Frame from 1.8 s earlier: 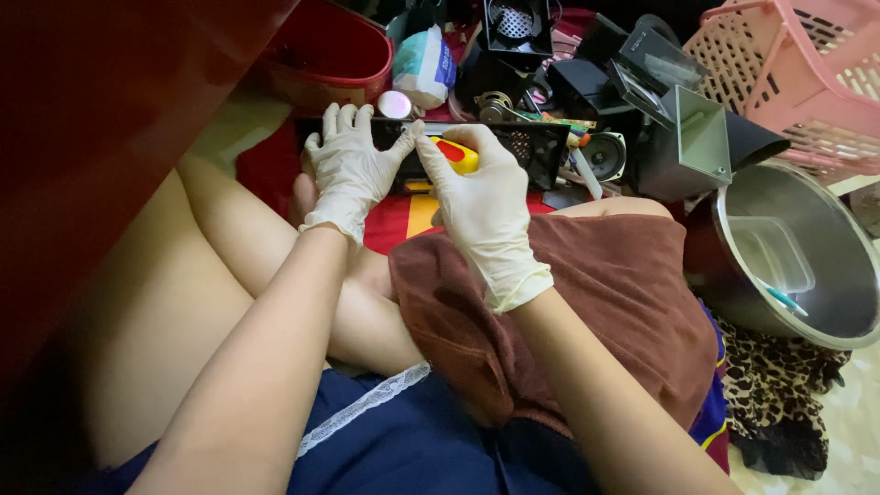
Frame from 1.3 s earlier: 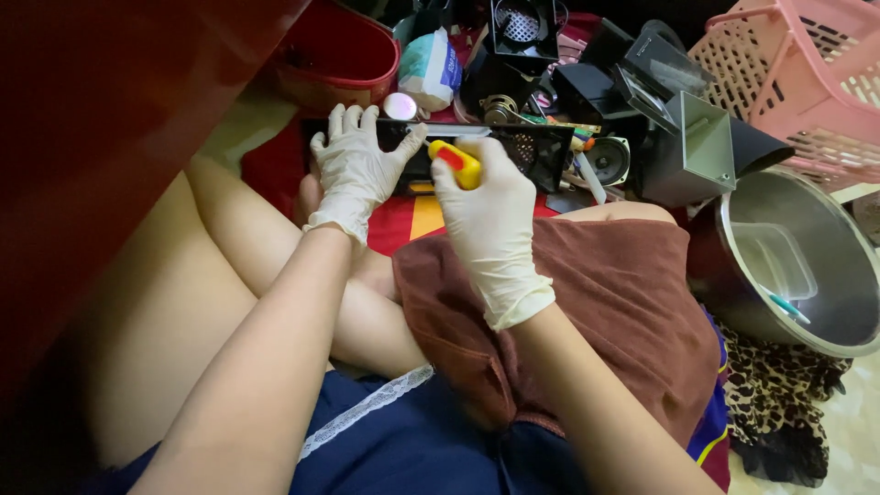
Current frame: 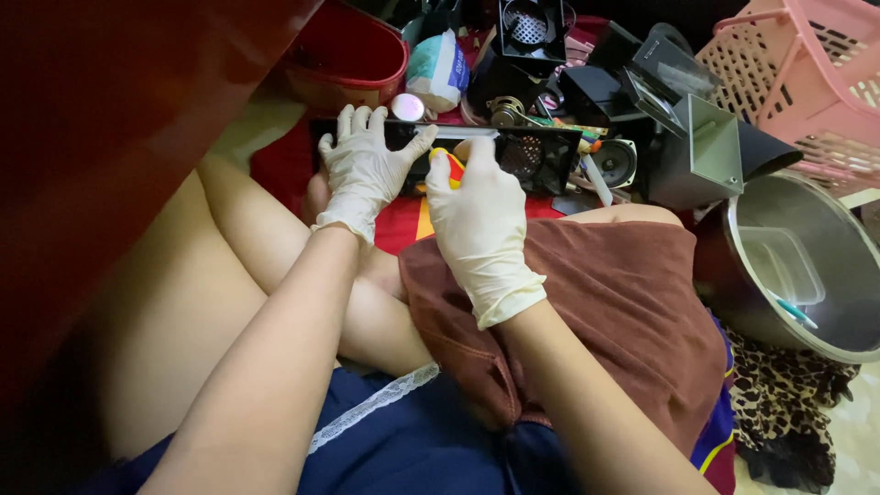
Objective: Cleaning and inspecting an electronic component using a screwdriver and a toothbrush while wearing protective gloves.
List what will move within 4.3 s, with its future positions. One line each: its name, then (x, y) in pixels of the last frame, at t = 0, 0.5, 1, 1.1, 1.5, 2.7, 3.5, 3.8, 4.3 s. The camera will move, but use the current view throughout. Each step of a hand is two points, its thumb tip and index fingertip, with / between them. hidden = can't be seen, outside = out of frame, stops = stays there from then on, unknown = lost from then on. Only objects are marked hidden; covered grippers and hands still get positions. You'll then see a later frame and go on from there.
long black speaker housing: (425, 164) (426, 160) (429, 164) (432, 164) (433, 162) (440, 153) (425, 164) (430, 158) (440, 151)
left hand: (436, 130)/(387, 109) (434, 128)/(386, 110) (433, 132)/(385, 106) (434, 131)/(386, 108) (425, 126)/(384, 112) (431, 133)/(384, 110) (437, 130)/(383, 107) (433, 129)/(383, 110) (417, 119)/(383, 114)
right hand: (437, 156)/(459, 158) (424, 175)/(446, 142) (444, 151)/(452, 125) (451, 156)/(503, 122) (453, 185)/(452, 144) (434, 165)/(463, 182) (432, 182)/(452, 137) (419, 168)/(448, 149) (418, 171)/(420, 155)

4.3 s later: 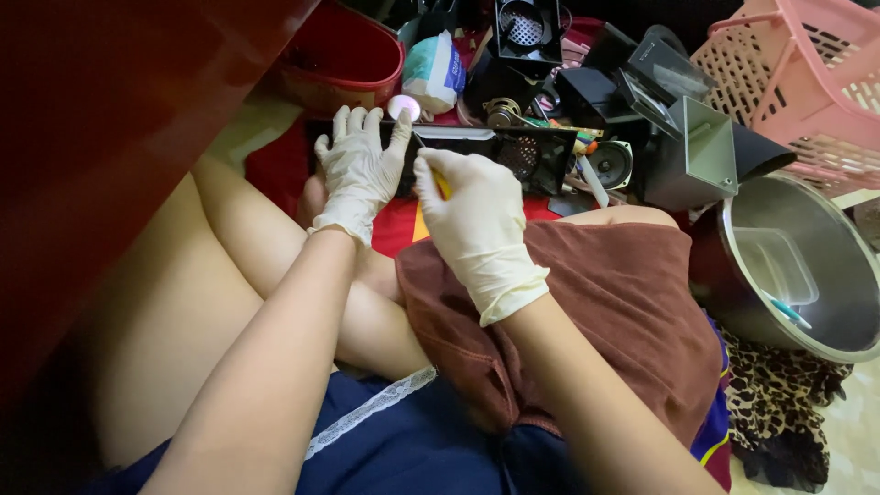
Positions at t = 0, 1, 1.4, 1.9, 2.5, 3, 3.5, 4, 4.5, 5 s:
yellow and red screwdriver: (435, 173) (453, 166) (446, 183) (448, 203) (431, 211) (429, 204) (450, 245) (436, 233) stops
long black speaker housing: (439, 150) (449, 153) (446, 158) (450, 161) (451, 162) (446, 166) (440, 160) (442, 170) (434, 170) (434, 170)
left hand: (415, 119)/(382, 113) (423, 131)/(381, 111) (431, 138)/(383, 112) (435, 150)/(387, 111) (443, 157)/(386, 111) (439, 161)/(386, 113) (408, 174)/(376, 106) (412, 166)/(384, 116) (404, 134)/(402, 131) (405, 134)/(414, 125)
right hand: (417, 169)/(419, 154) (425, 145)/(464, 174) (460, 182)/(439, 183) (452, 178)/(436, 192) (412, 193)/(419, 200) (426, 198)/(417, 191) (447, 251)/(447, 243) (431, 249)/(435, 230) stops

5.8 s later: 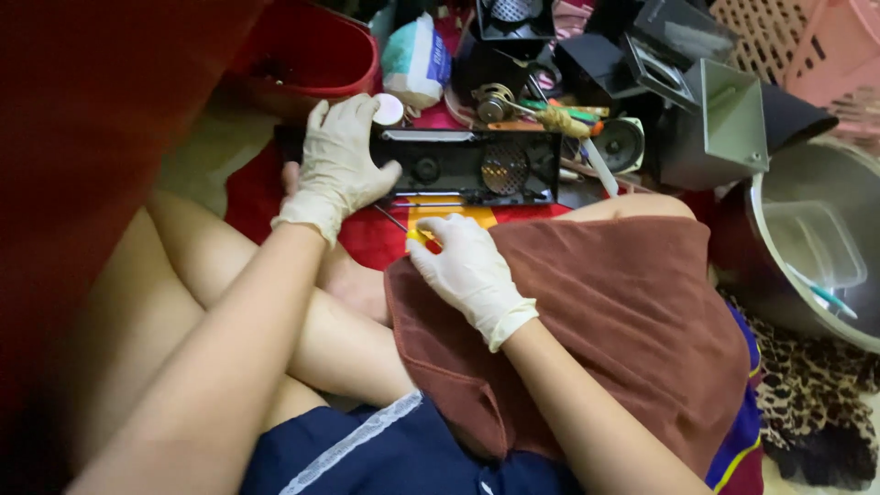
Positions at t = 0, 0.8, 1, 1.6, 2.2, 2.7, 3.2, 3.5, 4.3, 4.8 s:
translucent white plastic strip: (428, 135) (413, 134) (411, 136) (409, 129) (515, 194) (512, 198) (514, 197) (511, 203) (452, 206) (425, 208)
left hand: (393, 166)/(378, 104) (410, 208)/(359, 115) (412, 203)/(356, 116) (412, 205)/(357, 119) (407, 164)/(366, 82) (455, 187)/(449, 188) (457, 177)/(445, 177) (360, 83)/(358, 90) (433, 169)/(435, 167) (373, 172)/(393, 158)
right hand: (410, 246)/(418, 232) (414, 136)/(419, 134) (423, 137)/(423, 142) (431, 133)/(421, 131) (524, 196)/(523, 200) (513, 203)/(514, 206) (511, 204)/(515, 207) (512, 209)/(515, 209) (457, 210)/(461, 224) (433, 224)/(438, 194)

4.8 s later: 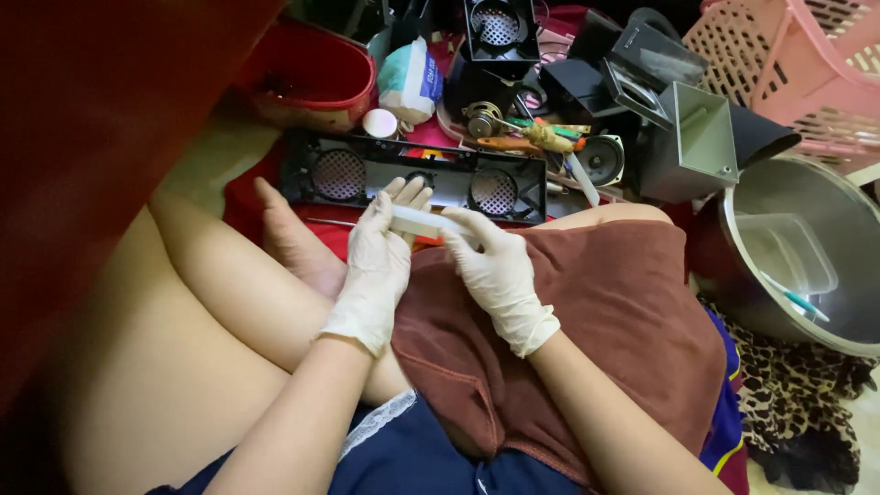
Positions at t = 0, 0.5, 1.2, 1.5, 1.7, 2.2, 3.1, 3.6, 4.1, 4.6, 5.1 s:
translucent white plastic strip: (429, 224) (457, 199) (466, 202) (462, 204) (460, 205) (451, 217) (461, 224) (502, 209) (608, 184) (591, 205) (635, 182)
left hand: (379, 191)/(398, 179) (385, 204)/(407, 203) (383, 105)/(328, 74) (371, 133)/(334, 97) (371, 130)/(328, 76) (426, 218)/(420, 197) (447, 216)/(441, 220) (459, 202)/(434, 159) (424, 203)/(415, 189) (422, 205)/(418, 194) (421, 204)/(418, 196)
right hand: (436, 240)/(441, 212) (473, 212)/(477, 192) (481, 216)/(485, 204) (476, 218)/(481, 205) (476, 219)/(479, 205) (466, 228)/(468, 212) (462, 228)/(462, 209) (524, 218)/(526, 192) (618, 198)/(637, 168) (635, 194)/(646, 176) (655, 190)/(663, 181)

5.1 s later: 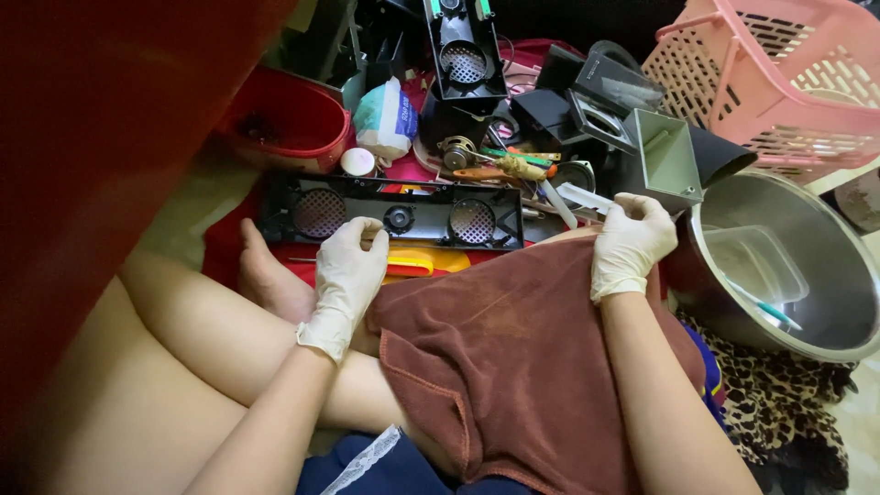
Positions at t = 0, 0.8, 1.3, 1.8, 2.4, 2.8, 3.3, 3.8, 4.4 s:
translucent white plastic strip: (593, 201) (592, 207) (484, 238) (486, 247) (481, 236) (482, 237) (479, 240) (495, 242) (480, 277)
teal and white toothbrush: (766, 307) (766, 307) (766, 307) (766, 307) (753, 288) (802, 267) (833, 273) outside (578, 225)
left hand: (384, 238)/(381, 231) (383, 239)/(382, 231) (396, 230)/(389, 215) (457, 253)/(464, 257) (466, 249)/(467, 258) (467, 250)/(466, 256) (476, 254)/(475, 252) (478, 275)/(480, 263) (455, 304)/(459, 271)
right hand: (612, 207)/(618, 198) (625, 206)/(634, 198) (515, 225)/(523, 204) (713, 220)/(722, 211) (756, 289)/(779, 294) (830, 277)/(839, 283) (874, 298)/(875, 304) outside (668, 201)/(635, 209)

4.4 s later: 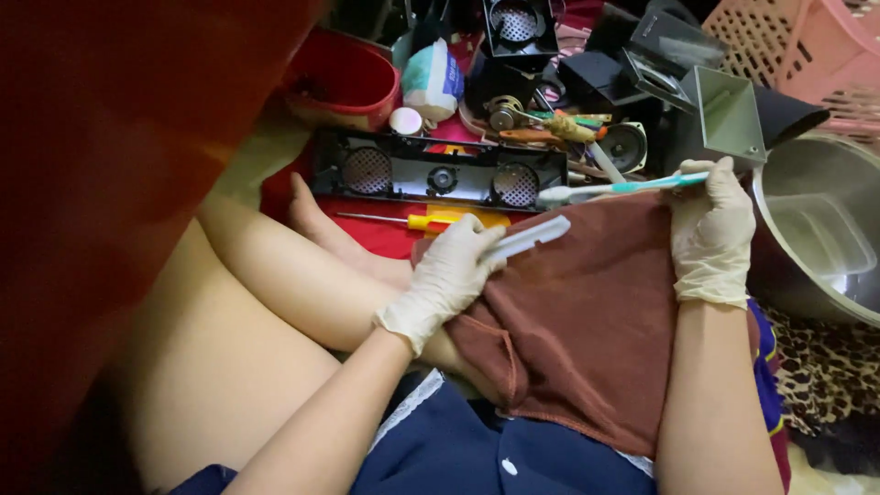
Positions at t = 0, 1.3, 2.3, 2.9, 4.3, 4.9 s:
translucent white plastic strip: (525, 239) (546, 242) (553, 246) (538, 246) (538, 230) (536, 233)
teal and white toothbrush: (630, 187) (599, 207) (604, 200) (614, 194) (608, 188) (591, 189)
left hand: (499, 265)/(503, 233) (509, 257)/(501, 222) (505, 267)/(502, 236) (497, 260)/(495, 235) (507, 239)/(495, 238) (503, 242)/(491, 243)
right hand: (732, 160)/(695, 169) (677, 161)/(650, 171) (622, 164)/(607, 177) (629, 153)/(620, 175) (629, 148)/(612, 179) (594, 160)/(577, 162)

